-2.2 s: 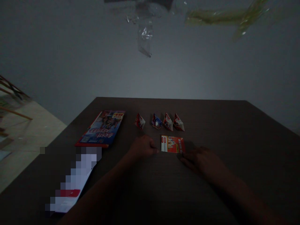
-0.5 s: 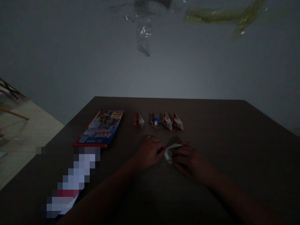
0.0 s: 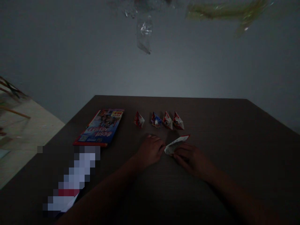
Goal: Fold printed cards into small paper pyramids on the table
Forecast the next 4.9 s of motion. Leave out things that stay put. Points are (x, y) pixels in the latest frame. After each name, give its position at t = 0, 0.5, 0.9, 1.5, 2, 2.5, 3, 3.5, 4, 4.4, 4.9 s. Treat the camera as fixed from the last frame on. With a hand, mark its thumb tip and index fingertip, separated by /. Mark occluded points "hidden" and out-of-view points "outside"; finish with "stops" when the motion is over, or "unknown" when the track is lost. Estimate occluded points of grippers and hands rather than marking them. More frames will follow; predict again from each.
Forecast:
printed paper card: (176, 146) (176, 145) (175, 145) (176, 141) (178, 139) stops
left hand: (165, 148)/(164, 149) (164, 147)/(164, 148) (164, 147)/(163, 148) (169, 158)/(171, 152) (175, 162)/(173, 147) (181, 167)/(176, 147) (180, 167)/(173, 145) stops
right hand: (175, 156)/(172, 158) (176, 149)/(177, 155) (177, 148)/(177, 153) (177, 145)/(179, 150) (178, 143)/(179, 146) (178, 143)/(178, 148) (178, 143)/(178, 147) (178, 142)/(179, 146) (179, 142)/(180, 146) stops

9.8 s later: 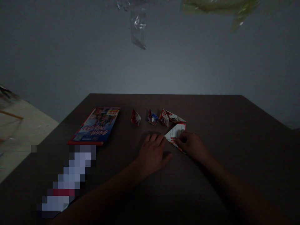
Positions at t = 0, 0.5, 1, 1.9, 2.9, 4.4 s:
left hand: (172, 155)/(169, 140) (173, 155)/(168, 140) (172, 155)/(169, 140) (172, 155)/(170, 141) (178, 165)/(180, 149) (181, 168)/(177, 147)
right hand: (176, 138)/(179, 144) (176, 138)/(180, 144) (176, 138)/(180, 144) (177, 138)/(180, 144) (177, 138)/(180, 144) (183, 137)/(184, 139)

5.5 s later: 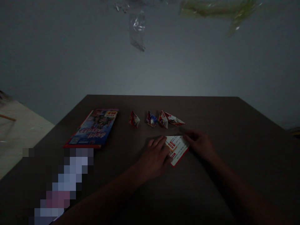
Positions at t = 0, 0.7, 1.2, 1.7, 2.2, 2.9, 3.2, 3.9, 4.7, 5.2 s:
printed paper card: (176, 148) (170, 148) stops
left hand: (172, 159)/(169, 153) (160, 153)/(169, 141) (162, 151)/(170, 148) (167, 159)/(168, 151) (167, 159)/(168, 153) (169, 154)/(169, 151) (169, 153)/(167, 151) (167, 155)/(166, 155) (164, 149)/(160, 149) (164, 148)/(158, 149)
right hand: (185, 136)/(184, 134) (180, 148)/(170, 141) (178, 150)/(166, 142) (178, 155)/(174, 149) (178, 160)/(173, 152) (176, 154)/(174, 154) (174, 152)/(176, 152) (174, 156)/(174, 155) (172, 148)/(177, 152) (172, 148)/(176, 151)

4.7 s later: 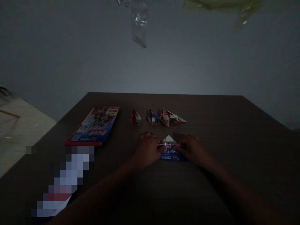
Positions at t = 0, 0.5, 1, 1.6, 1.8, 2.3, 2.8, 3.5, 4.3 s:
left hand: (166, 147)/(161, 147) (166, 147)/(159, 147) (166, 147)/(159, 148) (167, 149)/(159, 149) (167, 149)/(159, 149) (163, 149)/(155, 149) (160, 149)/(152, 151) (154, 149)/(148, 151) (165, 146)/(161, 138)
right hand: (173, 147)/(179, 151) (173, 146)/(177, 150) (174, 146)/(177, 149) (171, 148)/(176, 148) (171, 148)/(176, 147) (175, 149)/(178, 145) (182, 149)/(183, 146) (189, 151)/(188, 147) (180, 147)/(181, 143)

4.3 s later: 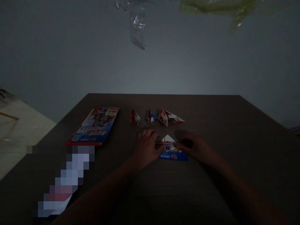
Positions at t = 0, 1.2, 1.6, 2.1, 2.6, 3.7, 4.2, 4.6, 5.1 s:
printed paper card: (169, 149) (167, 145) (162, 138) stops
left hand: (164, 145)/(160, 137) (165, 156)/(168, 147) (164, 152)/(163, 141) (163, 152)/(158, 147) (164, 153)/(161, 140) (162, 150)/(165, 139) (160, 154)/(160, 139) (161, 150)/(157, 141) (139, 128)/(136, 123)
right hand: (178, 146)/(179, 142) (172, 158)/(164, 149) (165, 152)/(161, 141) (167, 151)/(168, 140) (167, 150)/(169, 140) (169, 147)/(163, 139) (168, 153)/(168, 140) (168, 151)/(168, 141) (167, 150)/(168, 141)

